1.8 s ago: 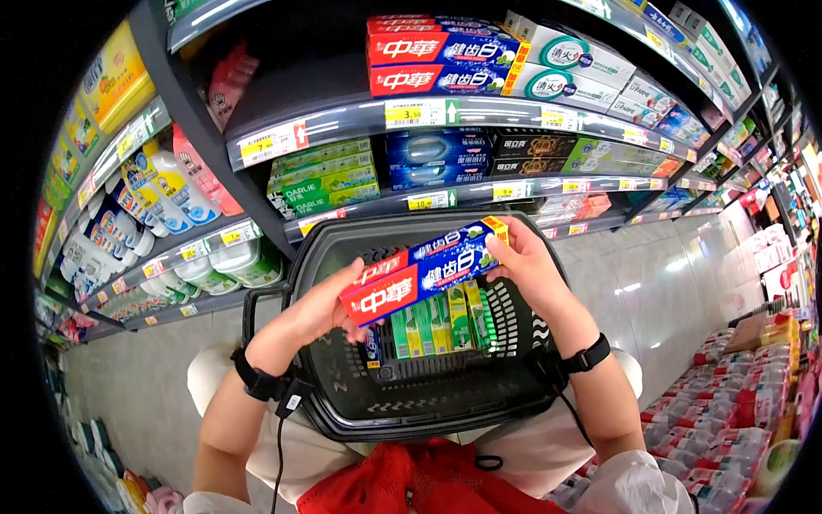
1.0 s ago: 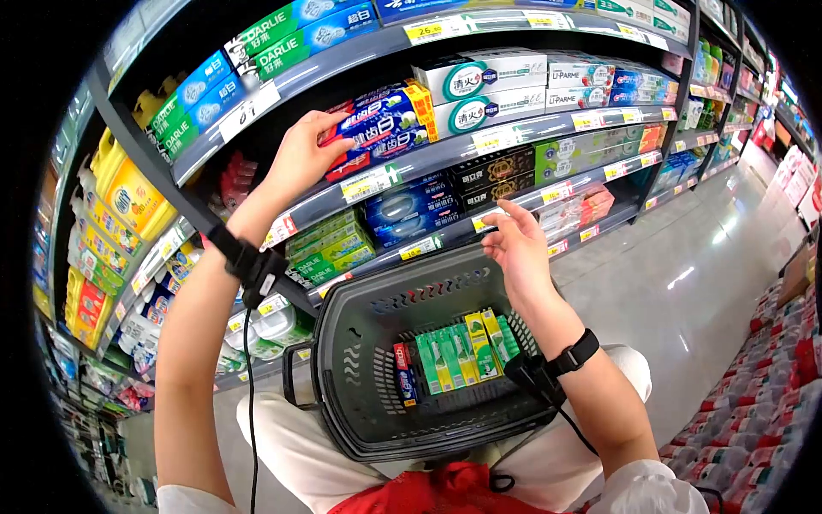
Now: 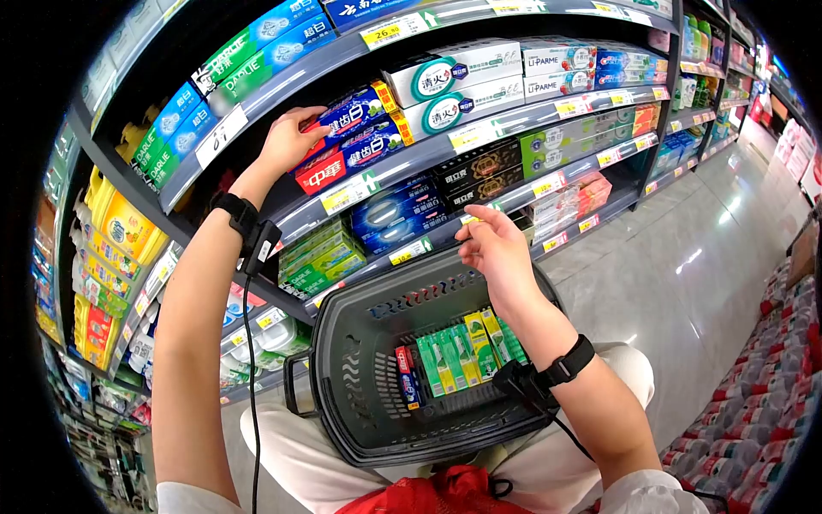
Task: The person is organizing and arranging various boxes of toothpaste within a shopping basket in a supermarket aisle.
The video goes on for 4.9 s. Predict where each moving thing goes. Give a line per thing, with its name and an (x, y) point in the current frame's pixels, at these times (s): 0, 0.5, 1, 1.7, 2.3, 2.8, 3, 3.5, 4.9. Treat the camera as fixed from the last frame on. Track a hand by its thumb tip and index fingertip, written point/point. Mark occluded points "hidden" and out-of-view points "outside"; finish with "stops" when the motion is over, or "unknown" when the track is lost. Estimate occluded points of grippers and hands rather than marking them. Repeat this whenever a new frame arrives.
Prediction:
red and blue toothpaste box: (407, 378) (407, 378) (407, 378) (407, 378) (407, 378) (410, 381) (415, 378) (398, 357) (376, 314)
left hand: (325, 126)/(324, 105) (326, 123)/(324, 102) (332, 123)/(331, 103) (329, 118)/(330, 100) (420, 346)/(413, 344) (417, 377)/(417, 369) (418, 372)/(422, 368) (384, 322)/(405, 327) (373, 337)/(381, 323)
right hand: (471, 220)/(465, 206) (467, 224)/(460, 210) (465, 226)/(458, 212) (462, 229)/(456, 217) (478, 223)/(469, 212) (447, 278)/(446, 268) (456, 305)/(453, 297) (441, 329)/(420, 304) (400, 335)/(414, 325)

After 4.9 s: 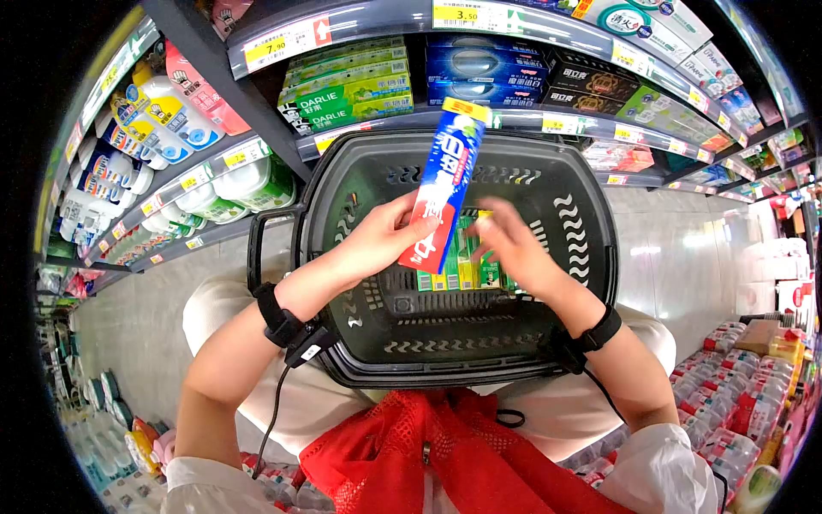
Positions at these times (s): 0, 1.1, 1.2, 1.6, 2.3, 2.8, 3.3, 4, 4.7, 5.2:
red and blue toothpaste box: (443, 186) outside outside outside outside stops
green and yellow Darlie toothpaste box: (510, 252) (510, 252) (510, 252) (510, 252) (510, 252) (510, 252) (510, 252) (510, 252) (457, 238) (401, 193)
black plastic shopping basket: (456, 263) (456, 263) (456, 263) (456, 263) (456, 263) (459, 261) (403, 260) (381, 259) (388, 264) (388, 264)
left hand: (440, 221)/(441, 201) outside outside outside (463, 16)/outside (363, 238)/(350, 236) (311, 245)/(298, 244) (297, 248)/(291, 228) (309, 248)/(307, 224) (302, 236)/(300, 160)
right hand: (474, 228)/(476, 216) (555, 168)/(556, 118) (551, 173)/(550, 122) (560, 192)/(559, 137) (579, 173)/(595, 142) (594, 228)/(616, 224) (542, 220)/(560, 221) (522, 218)/(543, 209) (452, 247)/(466, 237) (423, 173)/(417, 183)

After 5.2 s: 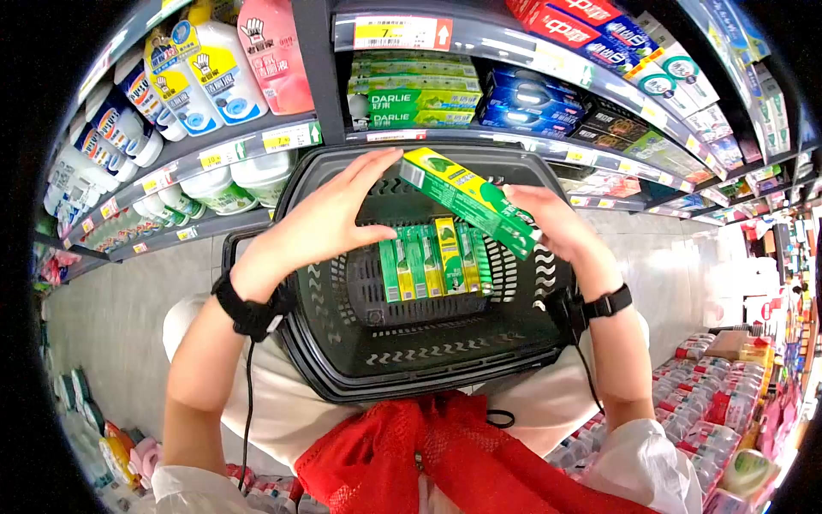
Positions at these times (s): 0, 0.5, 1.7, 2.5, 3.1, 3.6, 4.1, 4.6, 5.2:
green and yellow Darlie toothpaste box: (471, 202) (448, 181) (428, 198) outside outside outside (448, 2) stops
green and yellow Darlie toothpaste box: (450, 256) (450, 256) (450, 256) (450, 256) (450, 256) (450, 256) (450, 256) (450, 255) (481, 238)
left hand: (380, 230)/(397, 153) (387, 174)/(378, 153) (397, 189)/(391, 161) (313, 121)/(319, 93) (325, 121)/(341, 104) (331, 127)/(344, 112) (400, 171)/(403, 165) (452, 267)/(471, 263) (490, 246)/(488, 225)
right hand: (502, 187)/(486, 194) (476, 213)/(460, 188) (484, 205)/(470, 188) outside outside outside (531, 226)/(543, 186) (556, 265)/(562, 255) (546, 238)/(552, 226)

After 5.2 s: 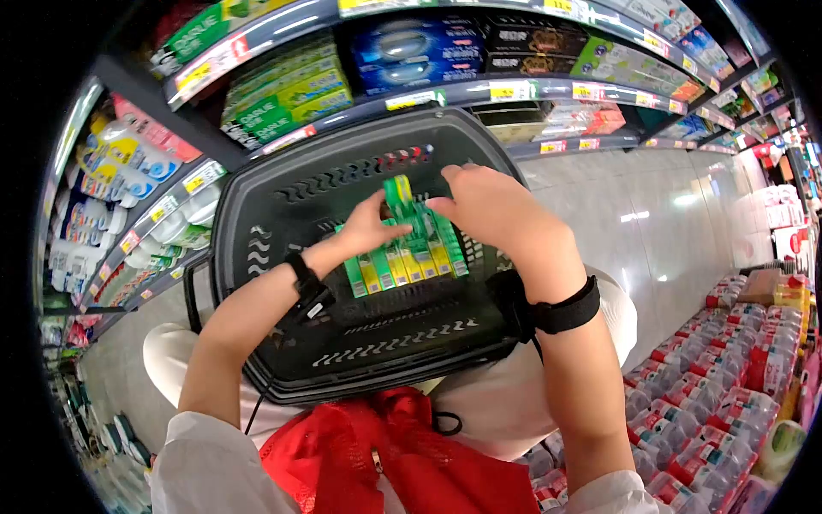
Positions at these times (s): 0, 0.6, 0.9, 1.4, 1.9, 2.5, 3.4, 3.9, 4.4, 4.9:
green and yellow Darlie toothpaste box: (407, 216) (252, 227) (238, 193) (282, 172) (290, 198) (276, 187) (268, 178) stops
left hand: (406, 223)/(403, 200) (213, 215)/(255, 177) (203, 194)/(224, 174) (229, 209)/(244, 181) (239, 217)/(266, 205) (204, 188)/(256, 192) (201, 190)/(225, 175) (219, 203)/(217, 166) (200, 185)/(224, 170) (186, 183)/(223, 185)
right hand: (436, 201)/(453, 184) (270, 283)/(278, 257) (308, 200)/(311, 178) (382, 104)/(381, 94) (373, 116)/(372, 120) (352, 140)/(356, 164) (348, 165)/(348, 132) (348, 170)/(351, 115) (346, 148)/(351, 125) (370, 115)/(350, 144)

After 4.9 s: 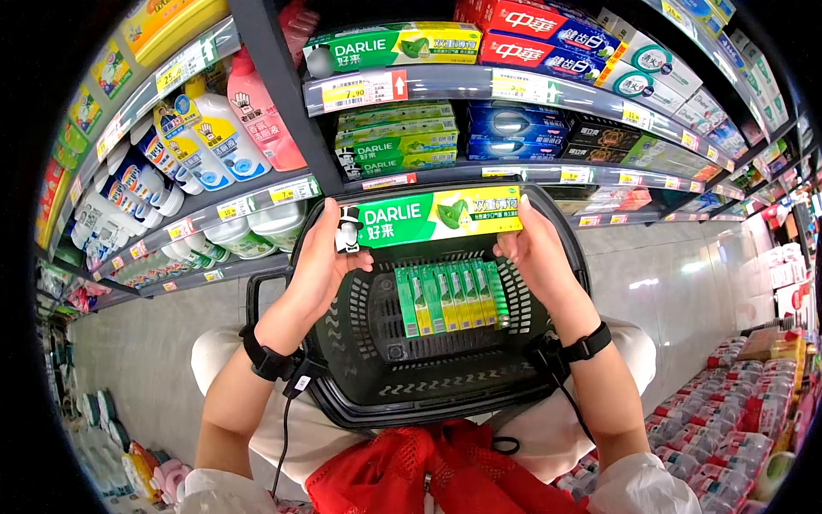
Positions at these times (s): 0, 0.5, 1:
left hand: (329, 197)/(365, 211) (324, 186)/(336, 161) outside

